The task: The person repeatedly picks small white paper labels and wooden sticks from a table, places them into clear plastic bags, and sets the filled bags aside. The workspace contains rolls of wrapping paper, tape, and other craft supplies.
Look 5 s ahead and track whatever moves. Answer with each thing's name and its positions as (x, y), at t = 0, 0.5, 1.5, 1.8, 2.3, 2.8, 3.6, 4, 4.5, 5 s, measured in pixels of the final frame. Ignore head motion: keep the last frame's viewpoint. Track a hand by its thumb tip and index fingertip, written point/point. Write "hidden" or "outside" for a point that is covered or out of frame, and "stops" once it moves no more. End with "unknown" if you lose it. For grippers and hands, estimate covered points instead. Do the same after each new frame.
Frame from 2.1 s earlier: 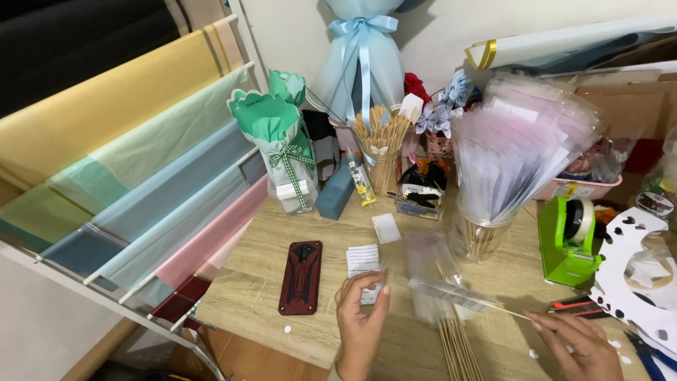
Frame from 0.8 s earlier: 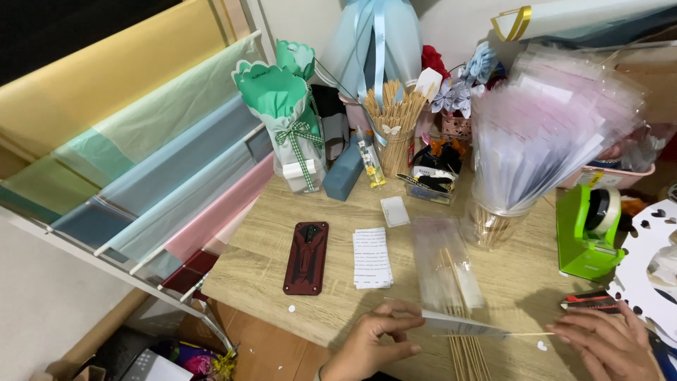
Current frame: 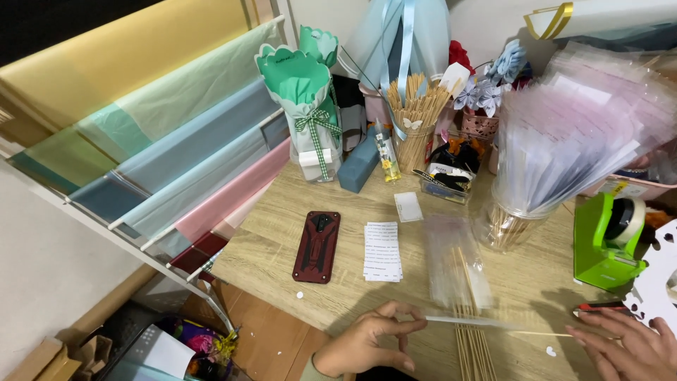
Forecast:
clear plastic bag on a wooden stick: (515, 331) (516, 325) (532, 282) (499, 247) (465, 274) stops
white paper label with printed text: (463, 321) (448, 314) (358, 223) (384, 237) (388, 239) (385, 247) stops
white paper label with blue and yellow marks: hidden hidden hidden hidden hidden hidden hidden hidden (524, 164) (518, 151)
left hand: (412, 367)/(427, 327) (396, 363)/(410, 321) (332, 206)/(333, 190) (373, 220)/(381, 210) (401, 243)/(370, 212) (406, 250)/(377, 212) (472, 331)/(410, 293) (427, 279)/(361, 249) (392, 253)/(356, 228) (389, 256)/(368, 231)
right hand: (592, 339)/(568, 324) (606, 340)/(582, 322) (592, 352)/(583, 339) (531, 357)/(539, 332) (485, 345)/(487, 315) (482, 347)/(483, 319) (486, 342)/(484, 321) (552, 287)/(555, 264) (506, 196)/(520, 195) (533, 188)/(535, 178)

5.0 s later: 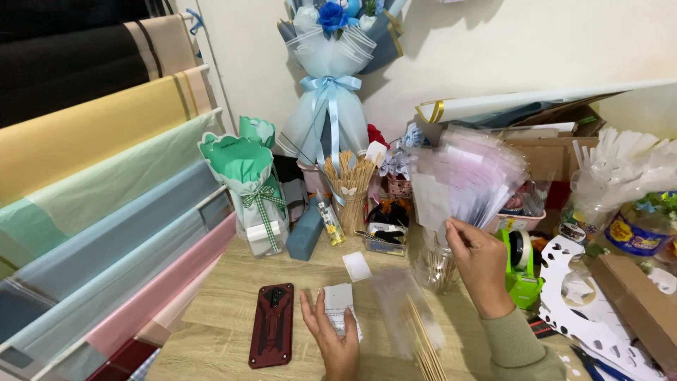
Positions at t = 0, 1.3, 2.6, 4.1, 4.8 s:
clear plastic bag on a wooden stick: (437, 212) (515, 334) (520, 335) (490, 365) (498, 300)
white paper label with blue and yellow marks: (432, 201) (443, 335) (444, 365) (445, 374) (336, 328)
left hand: (347, 311)/(324, 291) (381, 330)/(364, 304) (408, 376)/(409, 359) (401, 380)/outside (307, 300)/(312, 294)
right hand: (448, 227)/(448, 220) (526, 358)/(511, 343) (544, 365)/(518, 352) (570, 348)/(543, 349) (548, 376)/(544, 359)

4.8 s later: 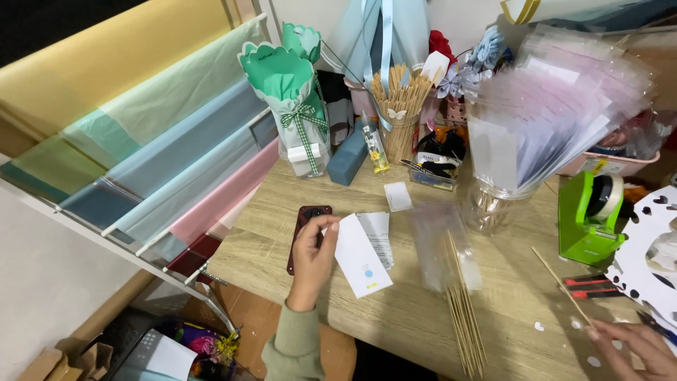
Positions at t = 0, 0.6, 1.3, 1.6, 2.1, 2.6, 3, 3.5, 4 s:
clear plastic bag on a wooden stick: (543, 262) (462, 258) (454, 243) stops
white paper label with blue and yellow marks: (360, 256) (376, 242) (373, 234) (372, 233) (372, 240) stops
clear bag on a stick with white paper: (494, 156) (494, 156) (494, 156) (494, 156) (504, 153) (440, 231) (442, 254) (448, 264) (467, 292)
left hand: (333, 226)/(339, 221) (366, 218)/(370, 206) (387, 257)/(359, 216) (390, 246)/(356, 216) (377, 243)/(354, 217) (469, 318)/(432, 245) (449, 273)/(448, 254) (450, 286)/(401, 249) (434, 289)/(429, 268)
right hand: (592, 337)/(593, 321) (497, 339)/(498, 312) (477, 326)/(478, 294) (500, 252)/(513, 229) (509, 183)/(519, 186) (469, 277)/(470, 270) (504, 317)/(507, 286) (513, 321)/(505, 308) (568, 320)/(552, 309)

